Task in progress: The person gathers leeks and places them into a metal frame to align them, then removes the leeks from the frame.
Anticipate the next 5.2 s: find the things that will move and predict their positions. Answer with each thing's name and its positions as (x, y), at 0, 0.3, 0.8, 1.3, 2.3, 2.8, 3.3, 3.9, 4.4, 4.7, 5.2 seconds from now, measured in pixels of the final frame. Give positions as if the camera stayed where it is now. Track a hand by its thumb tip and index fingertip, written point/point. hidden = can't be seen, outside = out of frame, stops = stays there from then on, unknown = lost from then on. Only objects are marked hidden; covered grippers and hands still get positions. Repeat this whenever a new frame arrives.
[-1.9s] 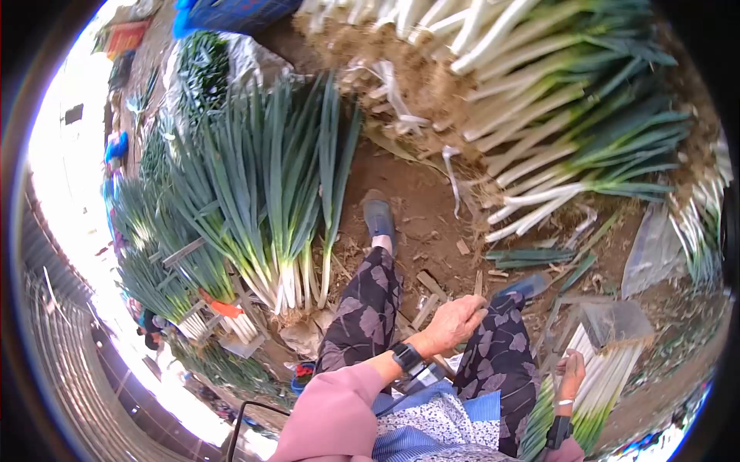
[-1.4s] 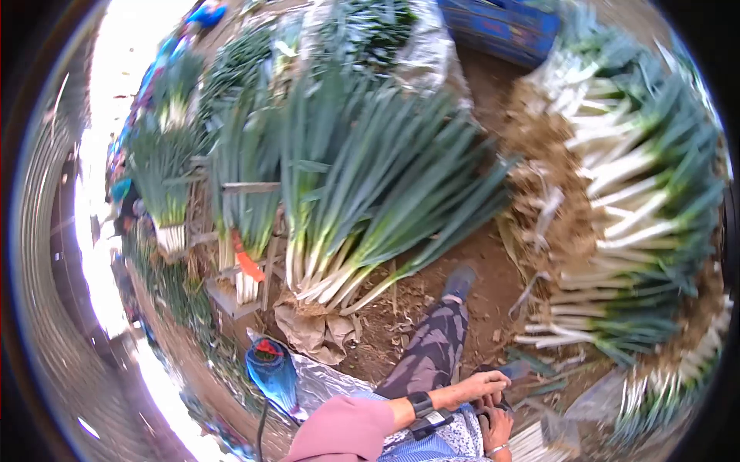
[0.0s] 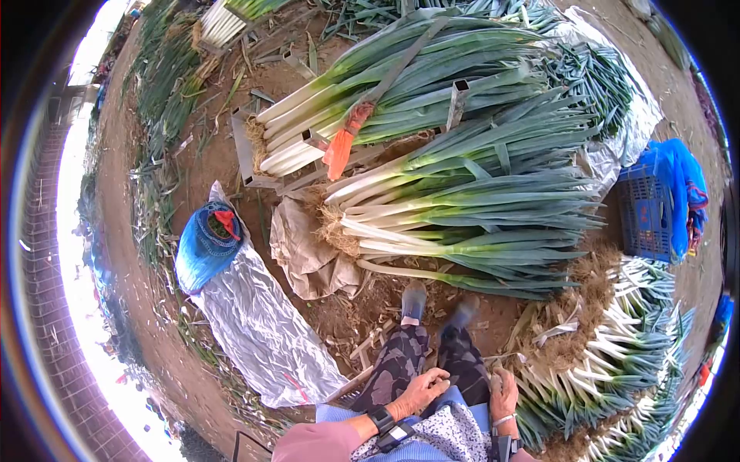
long knife with orange handle: (362, 113) (362, 113) (362, 113) (349, 134) (288, 245) (300, 225) stops
leek: hidden hidden hidden hidden (421, 245) (422, 254) (350, 178) (332, 101) (334, 92) (333, 98) (334, 102)
left hand: (449, 384)/(449, 377) (466, 379)/(467, 372) (382, 345)/(385, 337) (322, 322)/(326, 316) (296, 241)/(295, 236) (298, 223)/(297, 208) (304, 227)/(317, 208) (280, 138)/(283, 123) (281, 139)/(283, 128) (278, 142)/(281, 131) (273, 139)/(273, 136)
right hand: (491, 380)/(494, 372) (494, 363)/(491, 359) (410, 214)/(412, 209) (337, 118)/(346, 120) (398, 282)/(397, 283) (435, 245)/(437, 251) (368, 194)/(385, 188) (346, 78)/(348, 87) (343, 88)/(331, 79) (343, 91)/(337, 85) (342, 100)/(339, 94)

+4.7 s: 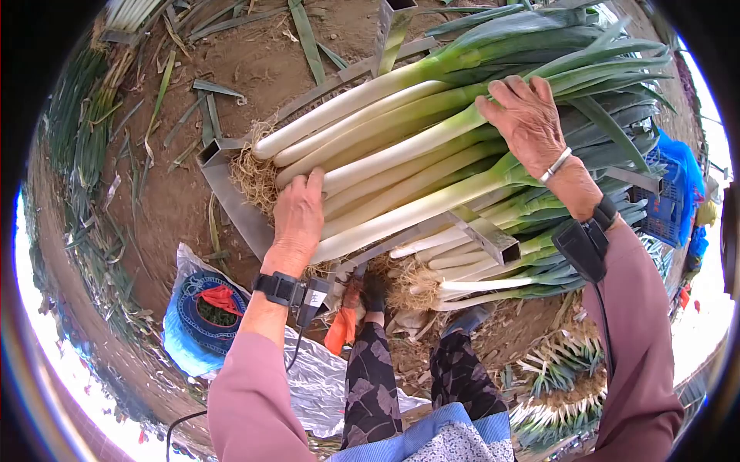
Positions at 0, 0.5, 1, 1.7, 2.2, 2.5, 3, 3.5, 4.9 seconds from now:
leek: (465, 120) (461, 126) (454, 116) (444, 98) (448, 102) (459, 110) (467, 101) (474, 112) (442, 125)
left hand: (317, 195)/(318, 171) (306, 191)/(305, 184) (368, 165)/(373, 146) (478, 99)/(468, 79) (486, 105)/(477, 80) (493, 119)/(483, 89) (498, 105)/(489, 79) (474, 116)/(488, 91) (333, 192)/(338, 179)
right hand: (499, 117)/(483, 100) (490, 132)/(486, 120) (481, 122)/(479, 112) (595, 83)/(602, 87) (499, 122)/(503, 103) (530, 86)/(542, 73) (514, 107)/(513, 88) (528, 137)/(531, 121) (458, 141)/(444, 127)

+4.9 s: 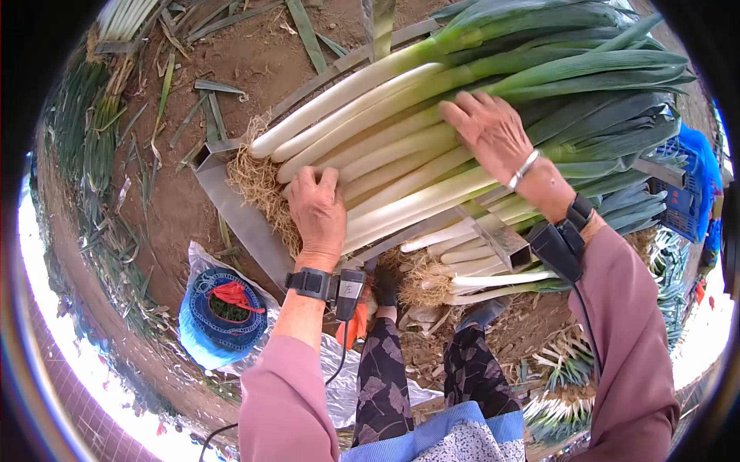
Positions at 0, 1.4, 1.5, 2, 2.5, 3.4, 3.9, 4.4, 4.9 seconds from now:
left hand: (334, 189)/(338, 175) (328, 180)/(324, 144) (325, 176)/(319, 137) (298, 128)/(294, 110) (299, 132)/(296, 110) (299, 132)/(292, 108) (292, 128)/(292, 102) (320, 135)/(303, 96) (472, 306)/(485, 287)
right hand: (465, 129)/(448, 115) (447, 123)/(429, 98) (447, 123)/(431, 99) (445, 120)/(432, 98) (451, 87)/(430, 56) (467, 51)/(434, 30) (458, 44)/(419, 16) (558, 306)/(561, 290) (522, 286)/(523, 281)

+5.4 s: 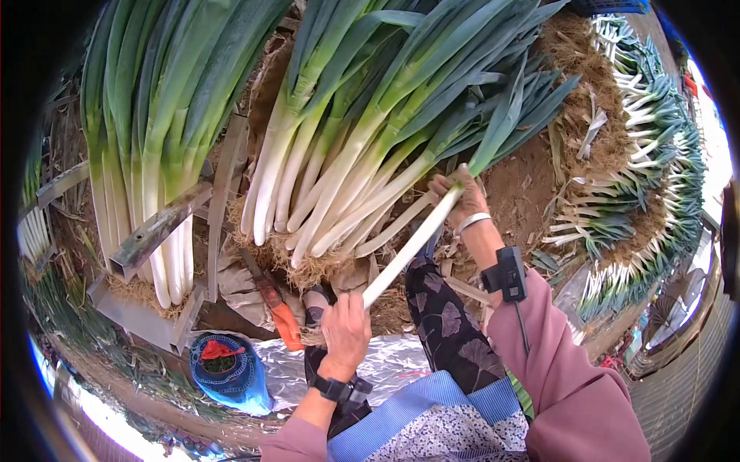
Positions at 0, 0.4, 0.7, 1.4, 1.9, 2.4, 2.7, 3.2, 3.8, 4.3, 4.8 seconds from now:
leek: (452, 196) (448, 198) (417, 205) stops
leek: (421, 165) (421, 165) (411, 175) (436, 172) (211, 134) (99, 181) (141, 164) (141, 180) (138, 185) (130, 189) (130, 189)
left hand: (362, 309)/(358, 299) (348, 287)/(347, 276) (348, 280)/(345, 261) (272, 306)/(250, 283) (208, 355)/(186, 338) (142, 290)/(131, 282) (157, 285)/(148, 278) (161, 285)/(158, 281) (168, 272)/(145, 249) stops
right hand: (461, 163)/(450, 174) (463, 161)/(460, 170) (416, 166)/(418, 170) (402, 171)/(407, 166) (93, 241)/(115, 162) (57, 207)/(48, 193) (130, 163)/(114, 161) (132, 170)/(118, 173) (114, 138)/(128, 118) unknown

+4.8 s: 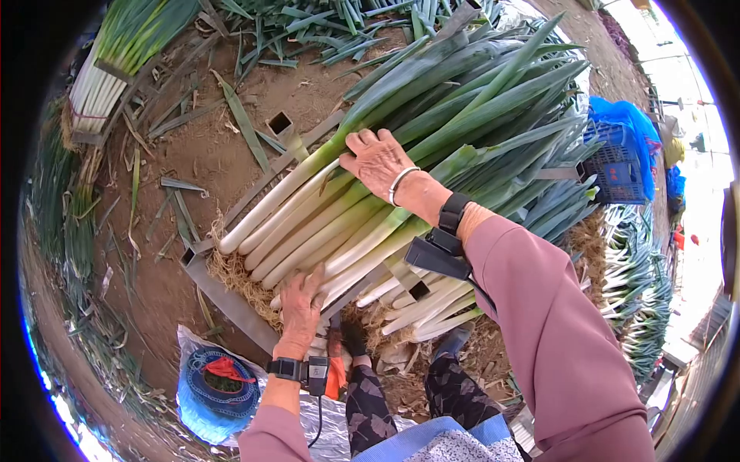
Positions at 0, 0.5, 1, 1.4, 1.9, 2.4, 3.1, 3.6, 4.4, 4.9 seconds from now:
leek: (475, 265) (475, 265) (475, 265) (475, 265) (475, 265) (497, 319) (442, 218) (385, 131) (344, 138) (350, 143)
left hand: (324, 293)/(321, 267) (324, 296)/(322, 266) (324, 294)/(320, 267) (377, 337)/(376, 322) (407, 322)/(405, 310) (457, 371)/(447, 362) (327, 317)/(314, 294) (295, 226)/(278, 207) (274, 206)/(265, 188) (261, 226)/(253, 212)
right hand: (363, 168)/(351, 161) (570, 56)/(563, 38) (557, 288)/(555, 282) (485, 325)/(480, 322) (480, 279)/(473, 281) (506, 313)/(496, 309) (586, 186)/(547, 160) (452, 99)/(437, 99) (363, 134)/(338, 118) (375, 130)/(347, 117)

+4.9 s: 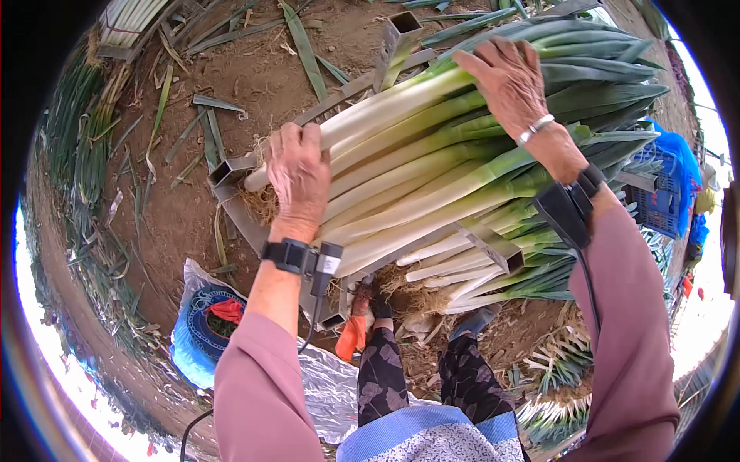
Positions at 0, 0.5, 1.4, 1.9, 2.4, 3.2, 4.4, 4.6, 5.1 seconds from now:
leek: (445, 83) (448, 94) (406, 103) (449, 114) stops
leek: (509, 240) (509, 240) (509, 240) (509, 240) (514, 237) (580, 336) (483, 131) (479, 164) (467, 162)
left hand: (323, 151)/(318, 131) (337, 157)/(332, 134) (321, 173)/(321, 146) (462, 289)/(469, 274) (458, 276)/(460, 266) (486, 383)/(514, 350) (348, 210)/(355, 168) (373, 236)/(380, 203) (373, 227)/(355, 203)
right hand: (487, 76)/(461, 52) (486, 87)/(469, 73) (568, 233)/(571, 219) (508, 302)/(508, 298) (507, 304)/(507, 296) (655, 344)/(648, 291) (511, 138)/(501, 122) (495, 165)/(494, 150) (484, 175)/(485, 150)

